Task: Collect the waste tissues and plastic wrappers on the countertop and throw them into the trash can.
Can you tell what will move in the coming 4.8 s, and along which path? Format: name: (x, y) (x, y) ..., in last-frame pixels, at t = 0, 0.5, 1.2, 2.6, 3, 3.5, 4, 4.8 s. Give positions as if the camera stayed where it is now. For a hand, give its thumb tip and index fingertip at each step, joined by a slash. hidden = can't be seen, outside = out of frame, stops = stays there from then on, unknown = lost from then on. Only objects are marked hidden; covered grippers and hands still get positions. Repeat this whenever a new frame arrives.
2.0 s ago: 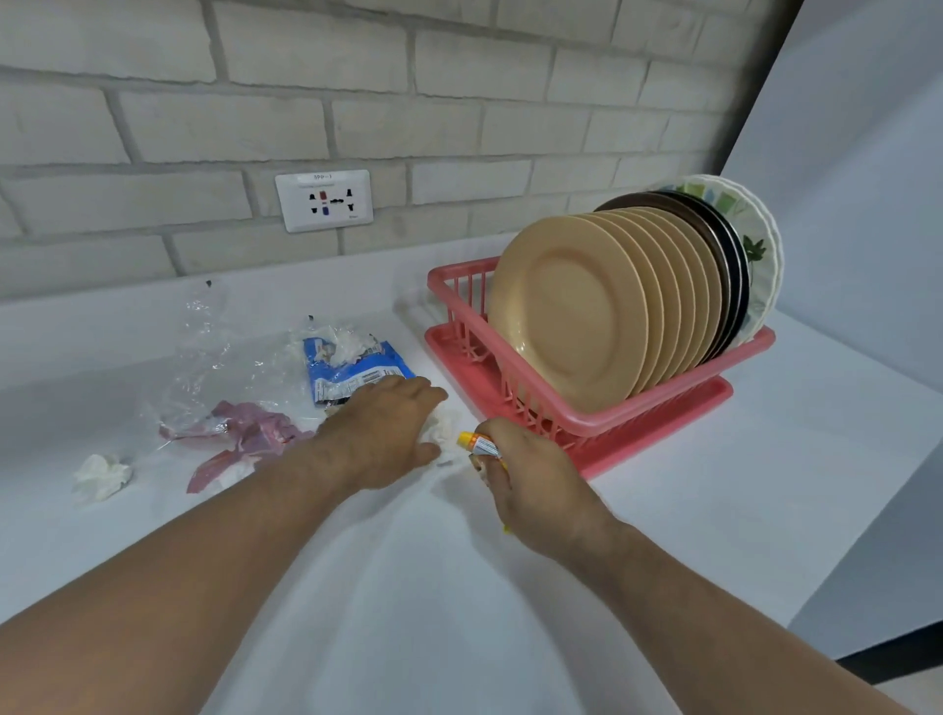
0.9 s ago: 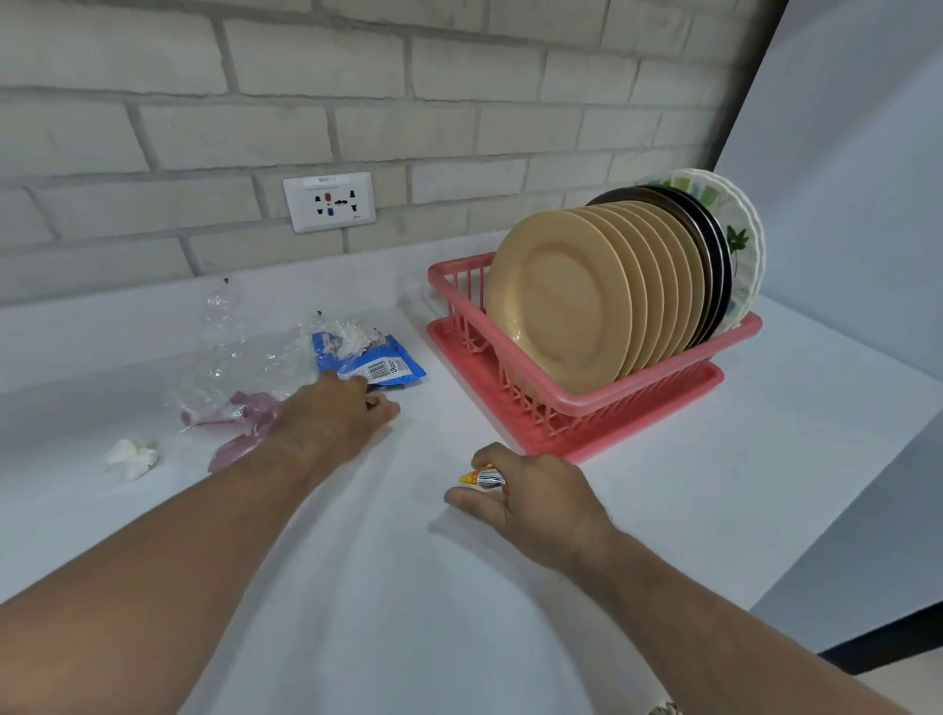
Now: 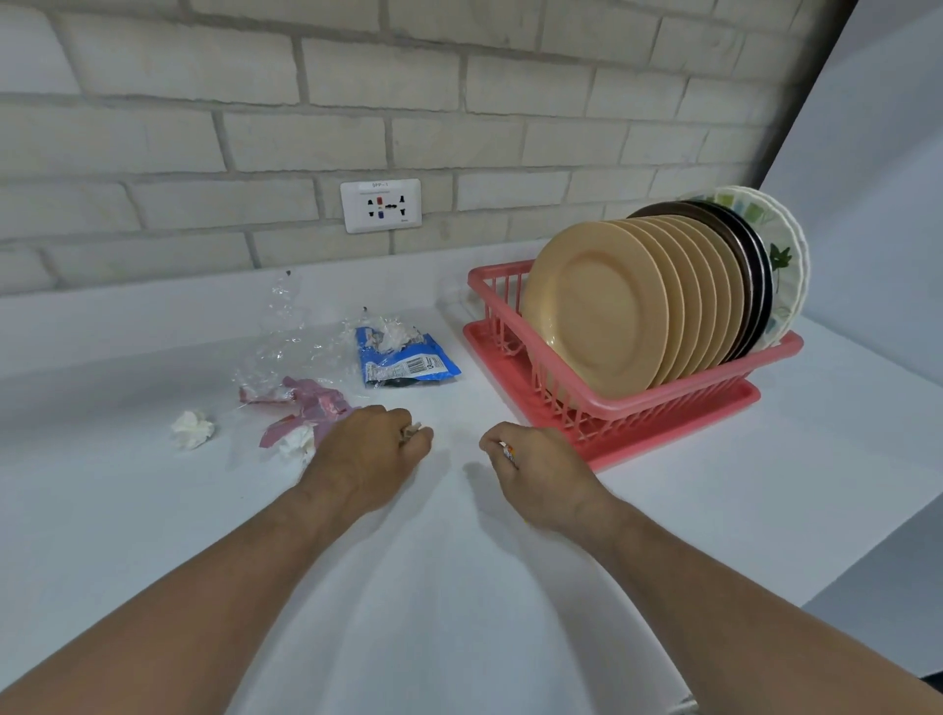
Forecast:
yellow snack wrapper: (505, 450) (328, 458) hidden (855, 583) outside outside outside outside
crumpled brown patterned paper: (411, 432) (260, 403) (276, 395) (836, 540) outside outside outside outside
left hand: (423, 424)/(397, 451) (270, 400)/(258, 426) (296, 396)/(284, 421) (780, 515)/(751, 532) outside outside outside outside
right hand: (493, 443)/(480, 447) (311, 459)/(305, 447) (307, 453)/(332, 449) (818, 575)/(826, 589) outside outside outside outside

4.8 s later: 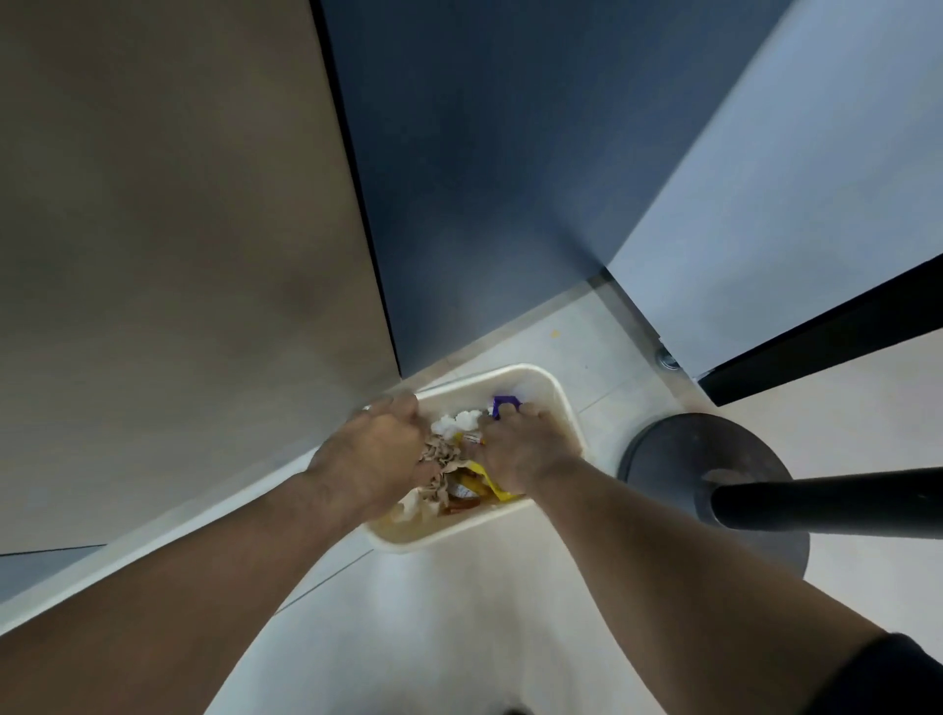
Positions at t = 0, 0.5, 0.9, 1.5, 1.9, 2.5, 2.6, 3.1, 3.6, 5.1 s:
yellow snack wrapper: (483, 478) (502, 425) stops
crumpled brown patterned paper: (439, 454) (429, 475) (429, 475) (429, 475) (429, 475) hidden hidden hidden hidden hidden
left hand: (445, 455)/(426, 428) (454, 418)/(433, 383) (653, 86)/(525, 127) unknown
right hand: (475, 447)/(483, 428) (530, 360)/(531, 375) (712, 135)/(641, 153) unknown

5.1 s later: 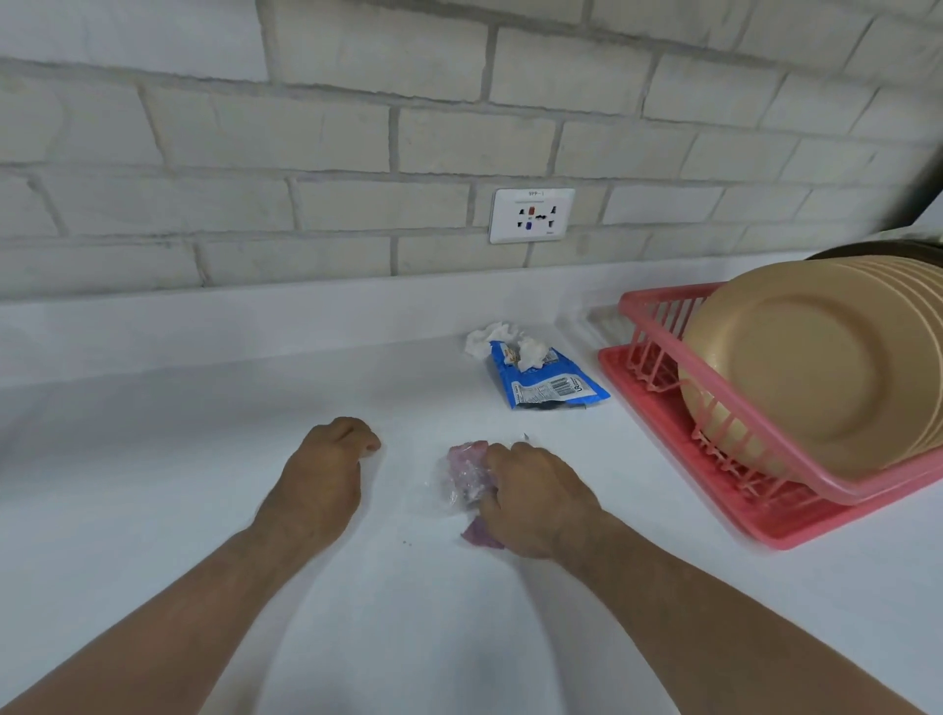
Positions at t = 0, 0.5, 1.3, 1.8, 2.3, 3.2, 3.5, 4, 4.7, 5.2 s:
clear and pink plastic wrapper: (471, 479) (539, 523) (653, 502) (675, 524) (705, 543) outside outside outside outside outside
blue snack wrapper: (547, 380) (547, 380) (559, 408) (581, 437) (587, 414) outside outside outside outside outside
crumpled white tissue: (528, 352) (528, 352) (528, 352) (614, 404) hidden hidden (666, 473) stops
left hand: (330, 464)/(370, 442) (432, 421)/(450, 420) (558, 405)/(526, 410) (544, 420)/(548, 400) (538, 391)/(556, 383) (909, 520)/(940, 542) outside outside outside outside
right hand: (475, 496)/(486, 460) (550, 506)/(546, 487) (642, 467)/(662, 476) (671, 471)/(654, 454) (688, 467)/(667, 454) outside outside outside outside outside

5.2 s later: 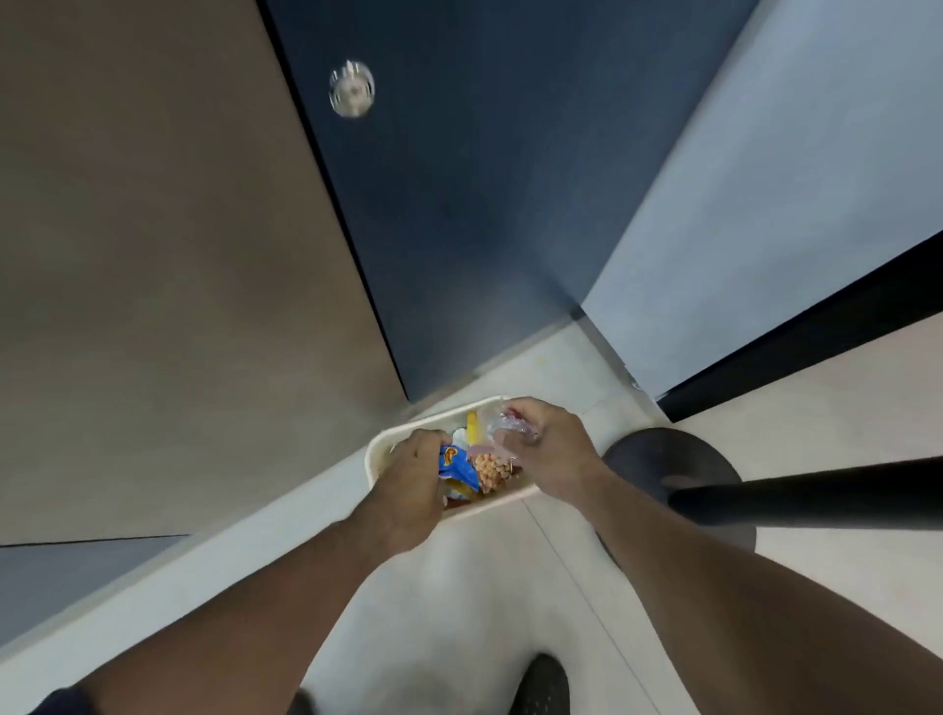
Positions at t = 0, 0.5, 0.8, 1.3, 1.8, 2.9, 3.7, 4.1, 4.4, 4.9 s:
clear and pink plastic wrapper: (511, 427) (475, 456) (467, 462) (487, 484) stops
blue snack wrapper: (457, 466) (461, 476) (459, 480) (438, 490) stops
left hand: (426, 489)/(448, 450) (452, 469)/(448, 454) (436, 477)/(434, 475) (437, 449)/(439, 454) (282, 328)/(325, 290) unknown
right hand: (497, 435)/(497, 415) (489, 451)/(482, 440) (485, 459)/(482, 452) (488, 468)/(472, 428) (454, 337)/(447, 258) unknown

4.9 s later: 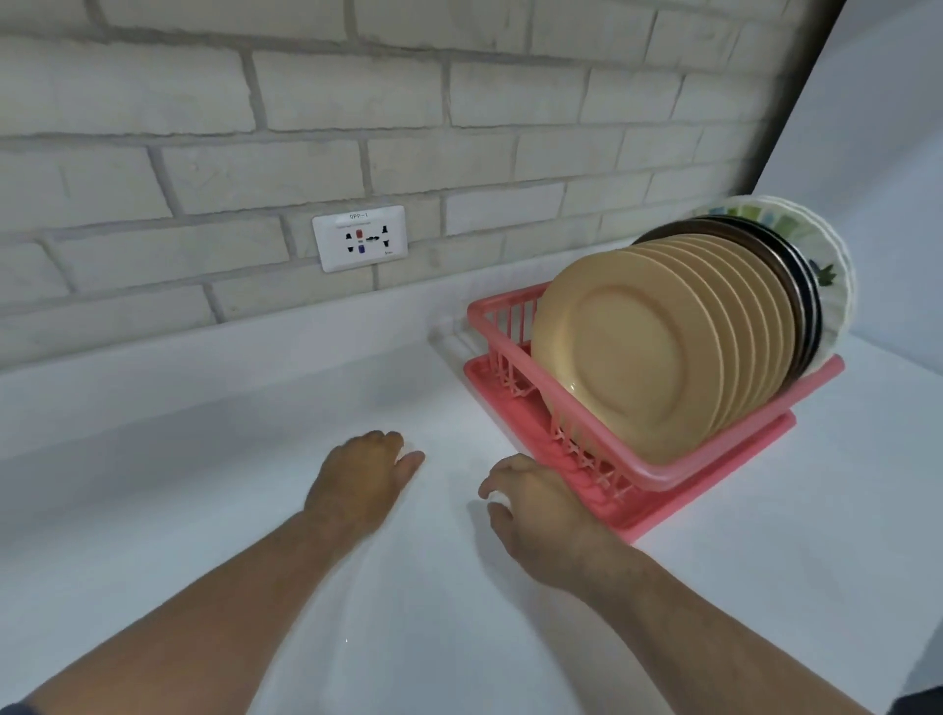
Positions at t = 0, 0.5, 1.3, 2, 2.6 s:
crumpled white tissue: (498, 500) hidden hidden outside outside
crumpled white tissue: (402, 451) hidden hidden hidden outside
left hand: (415, 446)/(394, 457) (548, 478)/(566, 502) outside outside outside
right hand: (495, 493)/(474, 482) (676, 566)/(638, 574) outside outside outside

